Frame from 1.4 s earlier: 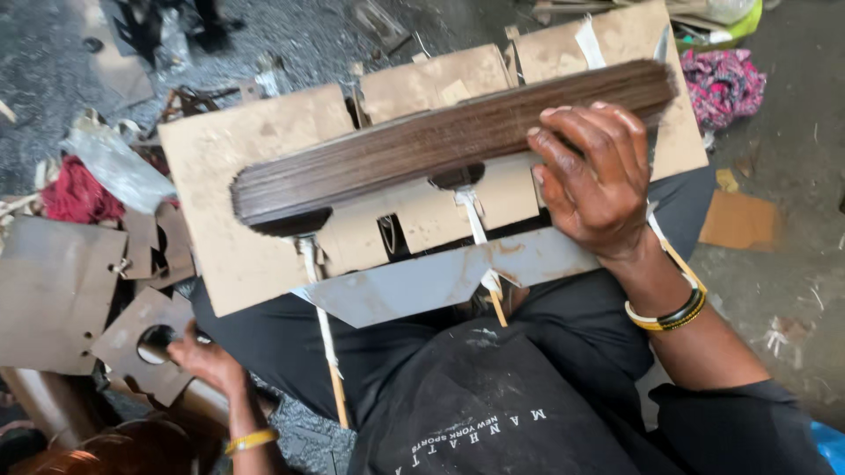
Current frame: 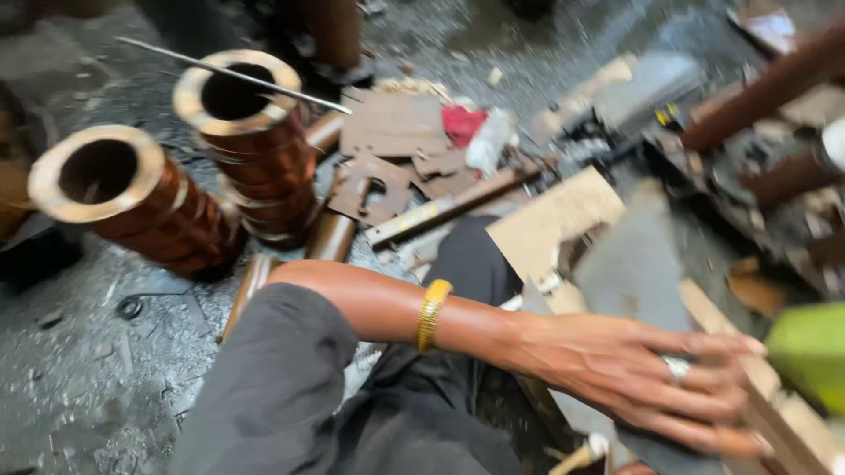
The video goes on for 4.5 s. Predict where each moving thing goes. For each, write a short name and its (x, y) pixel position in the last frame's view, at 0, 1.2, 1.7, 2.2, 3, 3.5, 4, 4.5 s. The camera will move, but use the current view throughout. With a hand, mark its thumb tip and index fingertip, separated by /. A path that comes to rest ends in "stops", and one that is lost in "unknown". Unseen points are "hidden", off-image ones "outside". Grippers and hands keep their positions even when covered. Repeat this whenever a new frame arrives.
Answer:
grey notched steel lamination sheet: (636, 303) (674, 438) (599, 423) (589, 429) (602, 430) (592, 428) (666, 462) (731, 458)
left hand: (694, 387)/(758, 419) (556, 390)/(598, 376) (554, 442)/(623, 398) (556, 443)/(607, 400) (574, 441)/(608, 397) (565, 405)/(593, 403) (628, 425)/(651, 428) (675, 409)/(698, 409)
right hand: (658, 420)/(598, 397) outside (610, 474)/(634, 440) outside/(636, 457) (599, 455)/(638, 446) (617, 465)/(625, 455) outside outside

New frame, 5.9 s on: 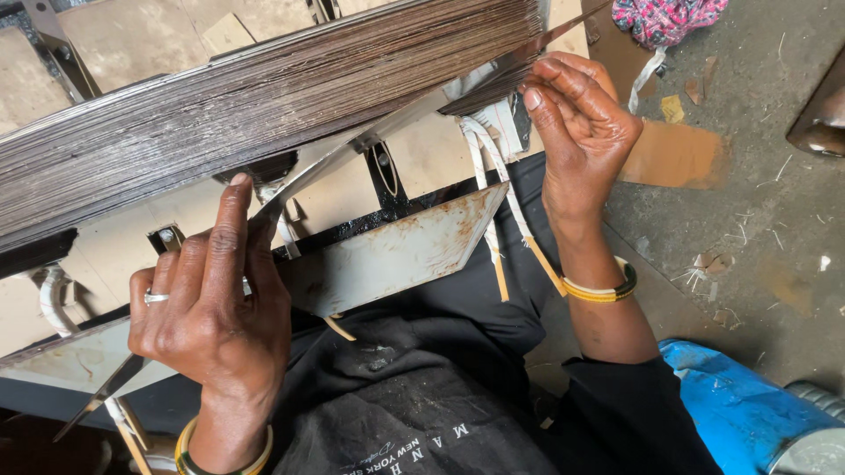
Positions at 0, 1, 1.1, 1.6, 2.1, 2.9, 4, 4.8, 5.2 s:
grey notched steel lamination sheet: (297, 185) (310, 182) (316, 169) (298, 154) (259, 151) (212, 166) hidden hidden hidden
knife with black-and-white wrapped handle: (523, 119) (523, 119) (523, 119) (523, 119) (523, 119) (577, 71) (379, 143) (387, 189) (466, 135)
left hand: (258, 222)/(234, 179) (265, 194)/(272, 149) (260, 196)/(274, 149) (239, 180)/(262, 121) (186, 188)/(165, 185) (152, 209)/(133, 202) (134, 190)/(124, 187) (141, 186)/(117, 172) (150, 176)/(141, 159)
right hand: (532, 93)/(542, 64) (541, 127)/(542, 64) (541, 127)/(543, 64) (608, 40)/(609, 34) (601, 35)/(582, 38) (613, 60)/(588, 46) (418, 139)/(450, 120) (456, 189)/(475, 179) unknown

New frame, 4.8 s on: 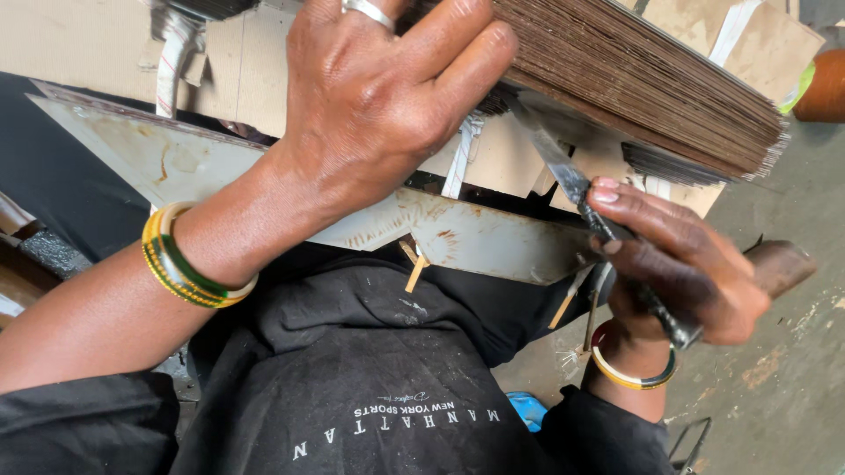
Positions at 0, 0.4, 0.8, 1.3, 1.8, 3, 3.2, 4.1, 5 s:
grey notched steel lamination sheet: (409, 214) (409, 214) (409, 214) (409, 214) (409, 214) (409, 214) (409, 206) (410, 194) (375, 135)
knife with black-and-white wrapped handle: (601, 222) (646, 210) (680, 201) stops
left hand: (445, 71)/(462, 49) (440, 60)/(469, 46) (246, 32)/(308, 6) (248, 27)/outside (218, 19)/outside (318, 153)/(329, 90) (381, 268)/(395, 161) (382, 258)/(383, 171) outside

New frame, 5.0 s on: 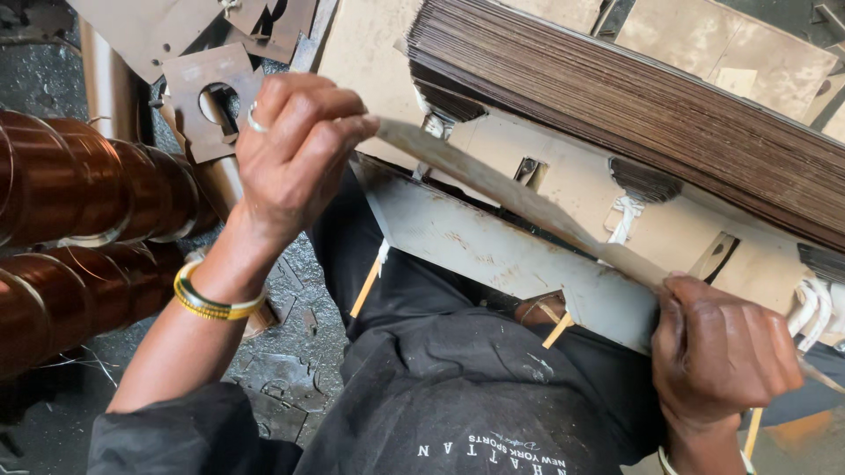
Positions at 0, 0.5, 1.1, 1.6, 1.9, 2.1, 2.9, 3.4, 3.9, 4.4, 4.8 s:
grey notched steel lamination sheet: (548, 214) (586, 152) (619, 165) (667, 194) hidden hidden hidden hidden hidden hidden hidden
grey notched steel lamination sheet: (554, 270) (554, 270) (554, 270) (554, 270) (554, 270) (554, 270) (554, 270) (556, 274) (566, 278) (550, 281) (670, 249)
left hand: (369, 121)/(369, 116) (349, 46)/(366, 46) (416, 87)/(417, 64) (634, 190)/(648, 179) (624, 160)/(691, 120) (558, 150)/(663, 63) (575, 179)/(674, 186) (513, 312)/(549, 244) (539, 333)/(560, 246) (511, 280)/(544, 272) (671, 242)/(738, 235)
right hand: (686, 292)/(684, 290) (698, 231)/(705, 222) (738, 237)/(770, 237) (760, 228)/(759, 245) (719, 223)/(799, 199) (743, 231)/(795, 179) (754, 255)/(782, 216) (571, 317)/(616, 277) (575, 320)/(611, 278) (773, 386)/(764, 374) outside

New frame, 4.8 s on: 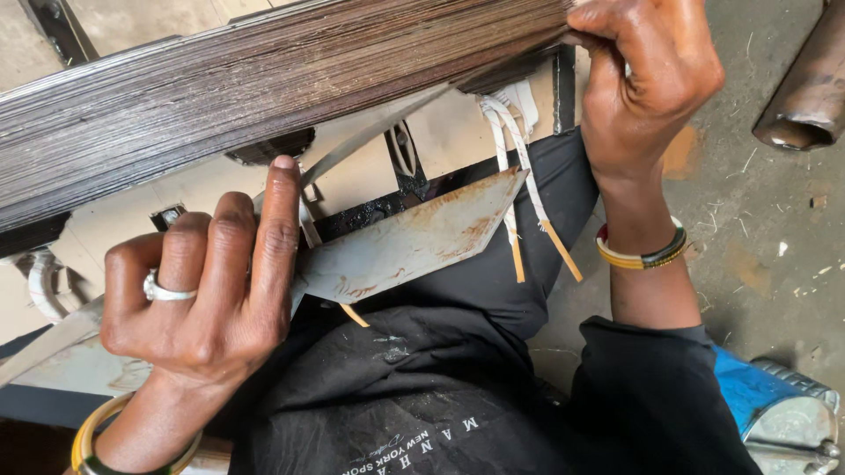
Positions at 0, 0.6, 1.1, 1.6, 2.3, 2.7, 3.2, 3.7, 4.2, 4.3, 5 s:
grey notched steel lamination sheet: (310, 178) (311, 139) (283, 128) (298, 121) (314, 116) (306, 106) (235, 130) hidden hidden hidden hidden
knife with black-and-white wrapped handle: (565, 77) (565, 77) (565, 77) (565, 77) (565, 77) (565, 77) (570, 79) (689, 123) (425, 100) (426, 102) (498, 150)
left hand: (247, 196)/(278, 147) (262, 162)/(267, 129) (218, 162)/(197, 150) (230, 157)/(214, 151) (231, 165)/(213, 165) (210, 161)/(205, 135) (154, 168)/(144, 144) (137, 153)/(126, 114) (143, 155)/(129, 110) (144, 154)/(129, 110) (152, 155)/(143, 111)
right hand: (601, 23)/(587, 14) (629, 33)/(619, 29) (582, 46)/(576, 43) (579, 32)/(573, 35) (593, 24)/(589, 32) (604, 37)/(607, 35) (601, 71)/(567, 55) (758, 239)/(786, 116) (451, 104)/(495, 59) (447, 110)/(489, 65) (523, 122)/(551, 98)

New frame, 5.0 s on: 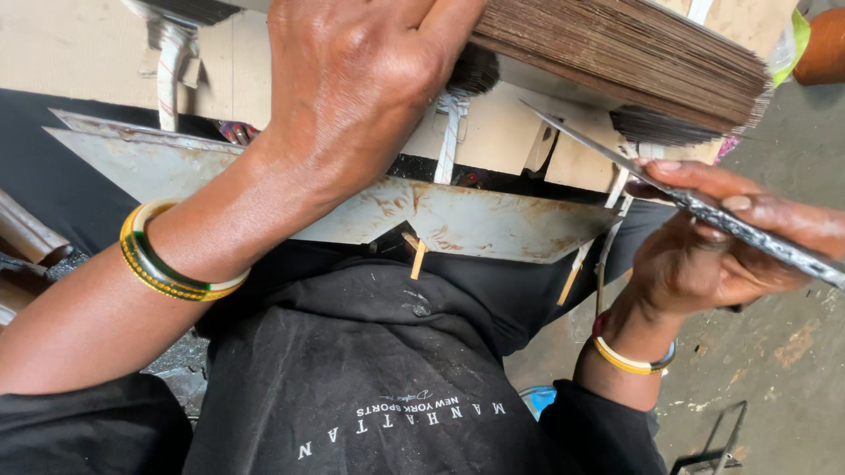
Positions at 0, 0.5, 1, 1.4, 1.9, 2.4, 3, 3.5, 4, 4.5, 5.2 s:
knife with black-and-white wrapped handle: (687, 201) (647, 135) (613, 168) (605, 167) (647, 186) (740, 139) (677, 169) stops
left hand: (419, 29)/outside (411, 11)/(444, 4) (416, 14)/(446, 2) (411, 13)/(435, 6) (398, 36)/(427, 18) (343, 65)/(376, 45) (217, 18)/outside (201, 41)/(234, 5) (214, 51)/(220, 22) (381, 255)/(381, 149) (367, 262)/(373, 158)
right hand: (722, 191)/(753, 186) (637, 133)/(671, 124) (618, 152)/(632, 152) (620, 150)/(633, 154) (669, 183)/(681, 183) (733, 155)/(735, 129) (717, 129)/(712, 143) (695, 127)/(690, 137) (679, 128)/(670, 137) (451, 251)/(485, 181) (425, 240)/(457, 180)

